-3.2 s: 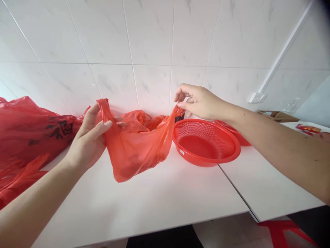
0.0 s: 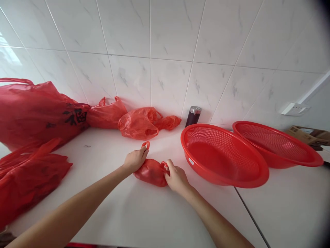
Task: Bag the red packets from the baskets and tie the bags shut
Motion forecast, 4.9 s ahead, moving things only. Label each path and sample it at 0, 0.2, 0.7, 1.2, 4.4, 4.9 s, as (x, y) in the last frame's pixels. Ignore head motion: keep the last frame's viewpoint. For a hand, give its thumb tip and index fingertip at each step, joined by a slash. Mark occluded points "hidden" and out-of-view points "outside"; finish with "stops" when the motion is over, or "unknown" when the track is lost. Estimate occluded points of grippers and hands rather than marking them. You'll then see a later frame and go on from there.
red plastic bag of packets: (152, 172) (152, 169) (147, 167) (143, 168) hidden (62, 175)
red plastic basket with label: (223, 156) (223, 156) (223, 156) (223, 156) (221, 159) (246, 160)
left hand: (148, 151)/(146, 155) (147, 150)/(145, 152) (140, 146)/(138, 150) (131, 136)/(127, 140) unknown
right hand: (167, 172)/(165, 169) (166, 167)/(165, 166) (162, 170)/(166, 177) (167, 166)/(172, 175) (257, 148)/(257, 143) (232, 143)/(228, 137)

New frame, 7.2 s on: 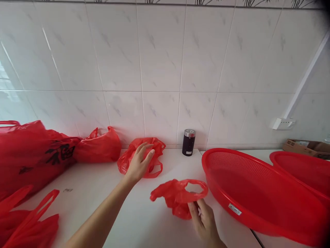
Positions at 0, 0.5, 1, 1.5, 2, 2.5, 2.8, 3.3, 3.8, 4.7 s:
empty red plastic bag: (179, 196) (164, 207) (170, 217) (153, 218) (155, 240) (162, 221) (158, 212) (160, 214) (161, 209) (163, 221)
left hand: (152, 153)/(153, 146) (149, 199)/(153, 199) (133, 197)/(140, 203) (122, 194)/(123, 197) (143, 218)/(151, 219) (133, 214)/(150, 194) (125, 210)/(141, 199) (142, 213)/(149, 201) (135, 222)/(144, 199) (148, 211)/(155, 210)
right hand: (189, 203)/(184, 202) (197, 195)/(189, 192) (204, 203)/(197, 192) (185, 234)/(179, 242) outside (181, 230)/(176, 240) (193, 225)/(176, 205) (184, 224)/(171, 202) (184, 198)/(178, 189) (175, 210)/(168, 200)

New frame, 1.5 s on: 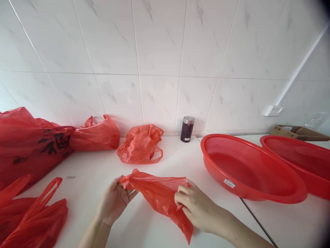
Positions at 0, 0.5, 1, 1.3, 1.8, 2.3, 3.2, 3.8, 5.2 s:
red plastic bag of packets: (42, 223) (42, 223) (42, 223) (42, 223) (42, 223) (42, 223) (42, 223) (42, 223) (143, 204)
empty red plastic bag: (160, 195) (163, 211) (168, 196) (163, 190) (164, 192) (165, 188) (168, 197) (178, 184) (180, 157)
left hand: (128, 177)/(129, 180) (150, 196)/(156, 196) (140, 193)/(154, 176) (133, 190)/(146, 181) (148, 192)/(153, 182) (141, 200)/(147, 181) (153, 190)/(159, 189) (139, 163)/(139, 158) (142, 198)/(145, 192)
right hand: (188, 205)/(183, 212) (197, 217)/(186, 225) (186, 202)/(182, 210) (193, 198)/(178, 184) (186, 198)/(174, 181) (185, 177)/(180, 170) (178, 188)/(171, 181) (181, 182)/(180, 174) (179, 181)/(177, 174)

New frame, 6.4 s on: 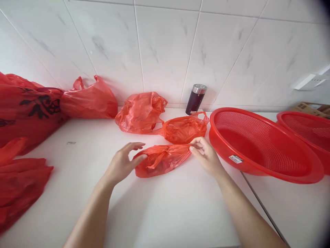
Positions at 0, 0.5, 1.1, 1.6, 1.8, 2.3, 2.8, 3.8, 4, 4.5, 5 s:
red plastic bag of packets: (161, 161) (168, 158) (168, 160) (170, 186) (170, 194) (172, 185) (165, 175) (168, 171) (169, 175) (171, 172) (171, 172)
red and white patterned packet: hidden hidden hidden hidden (170, 176) (170, 176) (170, 176) (168, 170) (170, 163) (168, 162) (185, 151)
left hand: (146, 155)/(146, 148) (145, 150)/(151, 150) (133, 155)/(137, 161) (148, 202)/(144, 206) (123, 230)/(114, 215) (172, 199)/(169, 207) (149, 180)/(154, 187) (156, 172)/(163, 160) (161, 170)/(163, 160) (161, 164)/(163, 171) (158, 170)/(158, 171)
right hand: (191, 148)/(191, 145) (197, 142)/(200, 146) (210, 142)/(213, 140) (175, 191)/(173, 200) unknown

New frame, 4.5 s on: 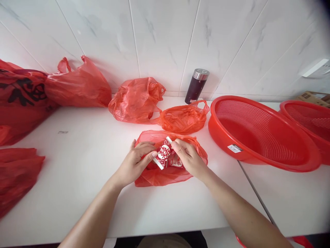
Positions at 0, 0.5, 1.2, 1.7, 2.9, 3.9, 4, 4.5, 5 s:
red plastic bag of packets: (168, 164) (168, 164) (168, 164) (166, 156) stops
red and white patterned packet: (164, 152) (183, 140) (172, 154) (168, 147) (168, 147) (168, 147) (168, 147) (168, 147) hidden
red candy packet with white label: (176, 164) (176, 164) (176, 164) (175, 156) (172, 158) (172, 158) (172, 157) (170, 161) (170, 155)
left hand: (158, 154)/(160, 161) (154, 159)/(154, 161) (143, 151)/(155, 148) (159, 166)/(152, 174) (169, 168)/(168, 166) (167, 165)/(165, 170) (167, 165)/(166, 170) (167, 168)/(166, 174) (164, 164)/(163, 170)
right hand: (172, 144)/(177, 155) (188, 132)/(194, 145) (180, 145)/(177, 143) (178, 159)/(172, 149) (175, 143)/(181, 154) (176, 143)/(179, 156) (176, 144)/(179, 156) (176, 146)/(179, 159) (164, 158)/(165, 164)

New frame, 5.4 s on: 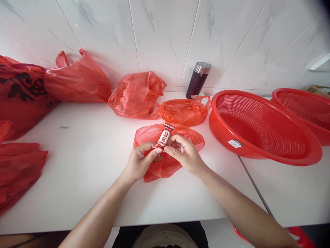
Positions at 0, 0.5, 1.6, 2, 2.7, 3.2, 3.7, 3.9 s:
red plastic bag of packets: (167, 153) (167, 153) (167, 153) (167, 153) (161, 152) (158, 154) (160, 160) (160, 160)
red candy packet with white label: (164, 137) (167, 144) (163, 146) (163, 145) (173, 143) hidden hidden hidden
left hand: (162, 149)/(162, 154) (158, 146)/(157, 150) (155, 141)/(153, 151) (156, 141)/(155, 151) (156, 153)/(154, 160) (156, 157)/(150, 159) (151, 142)/(149, 152) (153, 142)/(153, 153)
right hand: (165, 149)/(164, 146) (168, 145)/(164, 151) (170, 141)/(171, 150) (170, 142)/(171, 151) (171, 140)/(168, 140) (163, 145)/(168, 145) (160, 158)/(163, 146) (164, 146)/(169, 148)

